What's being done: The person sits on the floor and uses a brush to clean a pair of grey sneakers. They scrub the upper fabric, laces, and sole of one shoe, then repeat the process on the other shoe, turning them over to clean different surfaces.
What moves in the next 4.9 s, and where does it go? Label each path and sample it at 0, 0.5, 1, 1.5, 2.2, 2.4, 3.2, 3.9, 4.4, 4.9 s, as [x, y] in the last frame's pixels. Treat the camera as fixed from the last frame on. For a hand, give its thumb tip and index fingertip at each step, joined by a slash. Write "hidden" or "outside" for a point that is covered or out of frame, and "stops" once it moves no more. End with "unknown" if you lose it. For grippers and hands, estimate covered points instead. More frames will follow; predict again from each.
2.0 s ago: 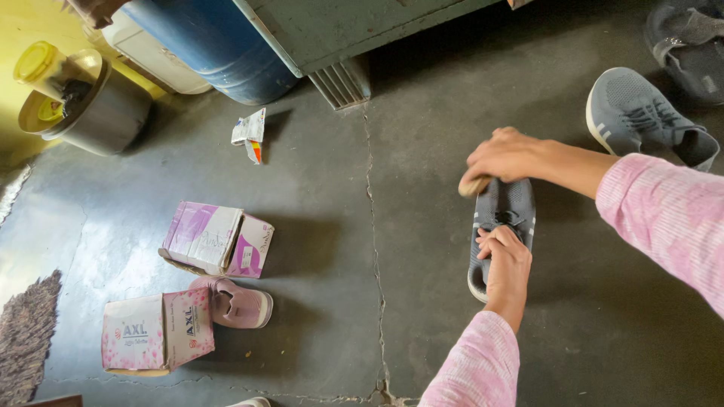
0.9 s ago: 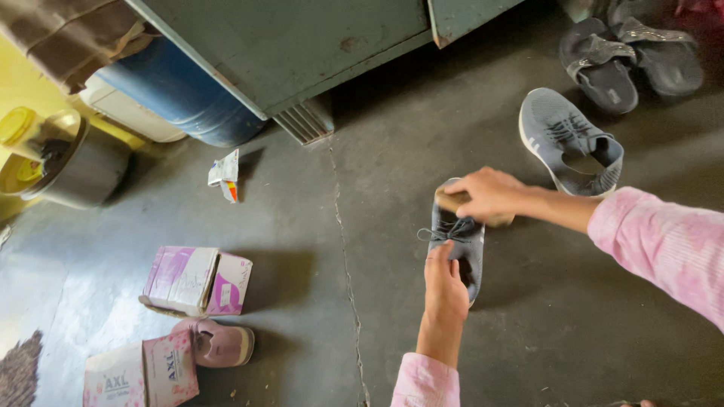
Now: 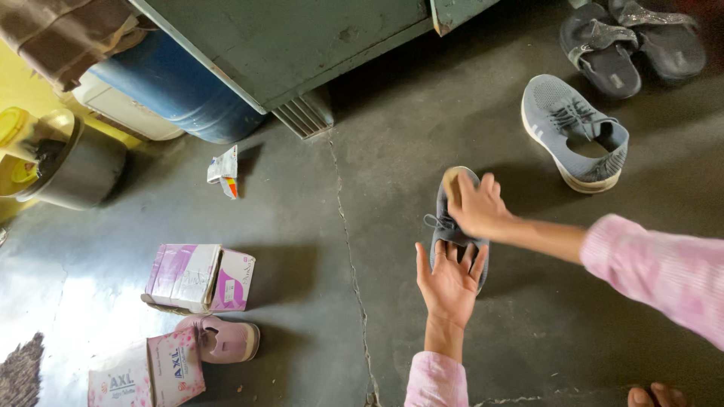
wooden shoe brush: [458, 192] [447, 208] [447, 186] [447, 171] [437, 197] [443, 190] [461, 193] [487, 190] [475, 225] [483, 205]
left hand: [417, 243]/[451, 222] [413, 250]/[449, 230] [414, 252]/[447, 232] [411, 252]/[447, 231] [409, 255]/[447, 233] [411, 254]/[448, 231] [414, 256]/[451, 234] [415, 257]/[449, 237] [411, 253]/[451, 231] [409, 252]/[446, 236]
right hand: [451, 208]/[461, 179] [459, 216]/[432, 192] [457, 199]/[432, 207] [450, 196]/[427, 206] [444, 215]/[435, 224] [449, 207]/[428, 216] [478, 203]/[439, 215] [502, 202]/[454, 219] [508, 218]/[462, 238] [507, 214]/[456, 227]

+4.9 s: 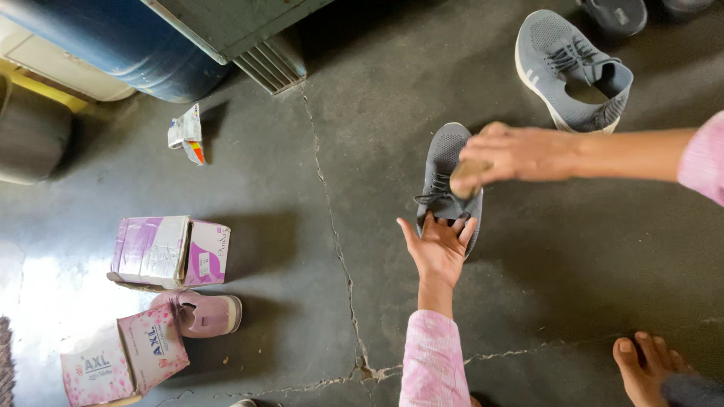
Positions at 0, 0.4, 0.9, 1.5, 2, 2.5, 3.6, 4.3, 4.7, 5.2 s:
wooden shoe brush: [476, 163] [463, 135] [453, 130] [458, 122] [445, 164] [449, 134] [486, 200] [480, 201] [488, 229] [453, 184]
right hand: [502, 171]/[448, 188] [475, 158]/[439, 169] [465, 147]/[425, 160] [461, 150]/[427, 157] [456, 168]/[421, 177] [460, 157]/[420, 165] [474, 201]/[474, 171] [473, 196]/[470, 169] [481, 223]/[478, 187] [473, 205]/[420, 204]

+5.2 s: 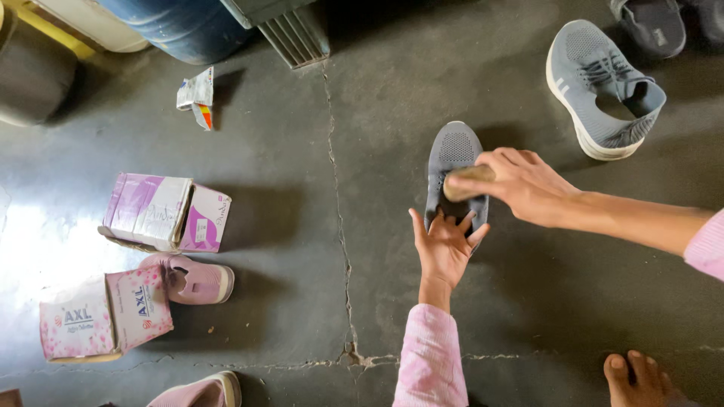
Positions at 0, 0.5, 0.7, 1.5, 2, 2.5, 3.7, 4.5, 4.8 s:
grey knit sneaker with white sole: [456, 184] [454, 184] [447, 188] [431, 180] [428, 182] [423, 184] [412, 196] [411, 173] [399, 185]
wooden shoe brush: [475, 181] [463, 209] [492, 143] [480, 189] [485, 206] [527, 234] [463, 147] [419, 183] [407, 183]
left hand: [410, 211]/[451, 192] [403, 212]/[449, 193] [397, 215]/[437, 190] [482, 233]/[453, 190] [481, 235]/[457, 190] [476, 231]/[450, 191] [415, 186]/[428, 177] [388, 199]/[400, 171] [385, 209]/[395, 178]
right hand: [491, 205]/[440, 198] [488, 200]/[441, 207] [503, 163]/[480, 127] [477, 191]/[472, 156] [474, 200]/[470, 174] [515, 227]/[497, 200] [491, 171]/[418, 156] [462, 185]/[391, 184] [460, 199]/[393, 185]

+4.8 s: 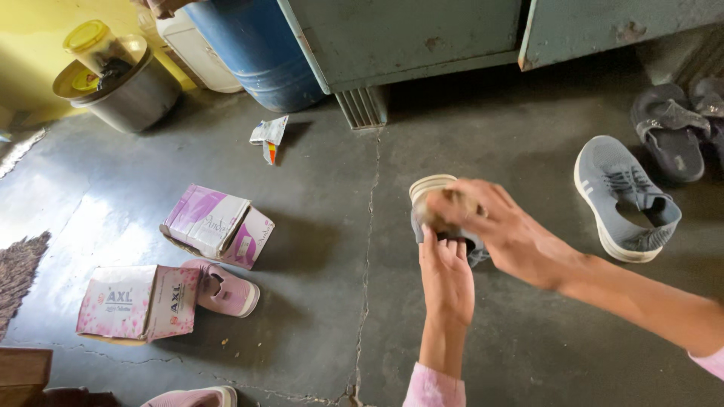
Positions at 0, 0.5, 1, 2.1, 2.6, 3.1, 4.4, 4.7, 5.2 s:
grey knit sneaker with white sole: [439, 213] [432, 212] [442, 211] [453, 208] [435, 205] [452, 211] [455, 216] [459, 211] [457, 221]
wooden shoe brush: [448, 209] [458, 221] [485, 212] [494, 222] [453, 215] [471, 168] [482, 199] [487, 212] [498, 236]
left hand: [425, 228]/[436, 208] [416, 228]/[443, 206] [426, 228]/[445, 205] [444, 231]/[474, 208] [421, 234]/[445, 202] [436, 234]/[448, 199] [418, 240]/[452, 204] [435, 245]/[463, 212] [435, 244]/[464, 214]
right hand: [489, 233]/[438, 205] [508, 247]/[448, 210] [522, 243]/[468, 186] [521, 248]/[486, 193] [505, 240]/[450, 208] [481, 209]/[451, 179] [508, 225]/[476, 193] [505, 241]/[479, 200] [511, 257]/[489, 205]

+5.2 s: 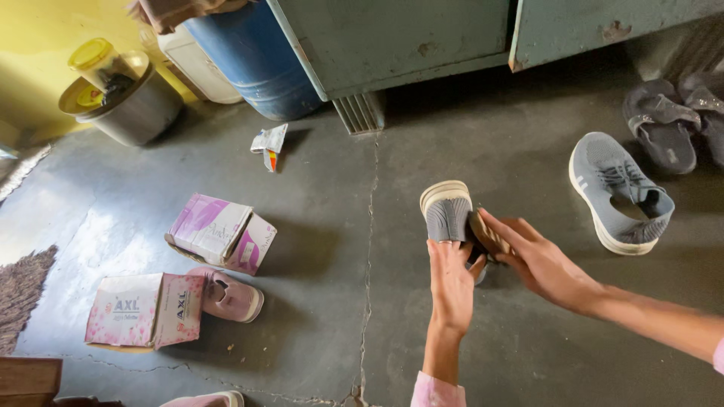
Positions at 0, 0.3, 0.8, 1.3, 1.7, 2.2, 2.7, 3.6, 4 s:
grey knit sneaker with white sole: [449, 219] [447, 222] [474, 220] [481, 224] [476, 221] [471, 222] [453, 225] [448, 225] [447, 234]
wooden shoe brush: [489, 234] [495, 240] [521, 254] [525, 248] [514, 225] [512, 242] [499, 244] [499, 203] [480, 217]
left hand: [427, 241]/[456, 212] [438, 244]/[458, 218] [459, 243]/[475, 220] [468, 247]/[484, 229] [463, 248]/[493, 227] [449, 249]/[472, 224] [439, 246]/[466, 218] [424, 254]/[446, 220] [450, 252]/[482, 221]
right hand: [502, 254]/[480, 204] [499, 255]/[492, 192] [516, 262]/[503, 200] [524, 265]/[516, 194] [523, 244]/[512, 174] [515, 257]/[503, 189] [505, 265]/[491, 201] [501, 237]/[500, 180] [469, 245]/[471, 196]

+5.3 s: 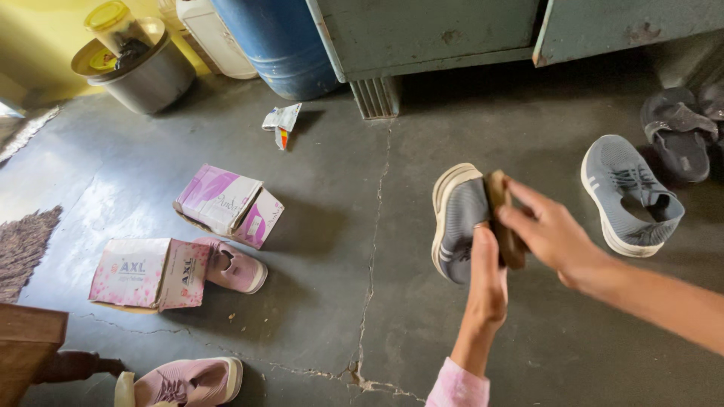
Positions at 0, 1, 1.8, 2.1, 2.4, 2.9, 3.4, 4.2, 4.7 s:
grey knit sneaker with white sole: [462, 219] [517, 287] [515, 265] [525, 253] [507, 254] [484, 260] [479, 270] [475, 231] [458, 237]
wooden shoe brush: [505, 219] [578, 190] [632, 190] [592, 199] [517, 213] [486, 220] [464, 241] [482, 178] [495, 190]
left hand: [480, 237]/[498, 209] [519, 241]/[536, 248] [577, 249]/[567, 255] [510, 222]/[516, 231] [478, 215]/[492, 222] [450, 222]/[467, 227] [446, 229]/[457, 227] [439, 225]/[452, 217] [445, 234]/[448, 227]
right hand: [501, 217]/[498, 191] [591, 178]/[575, 167] [636, 172]/[620, 174] [602, 212]/[585, 167] [546, 234]/[496, 190] [516, 237]/[451, 214] [506, 242]/[434, 237] [490, 197]/[460, 181] [499, 219]/[484, 163]

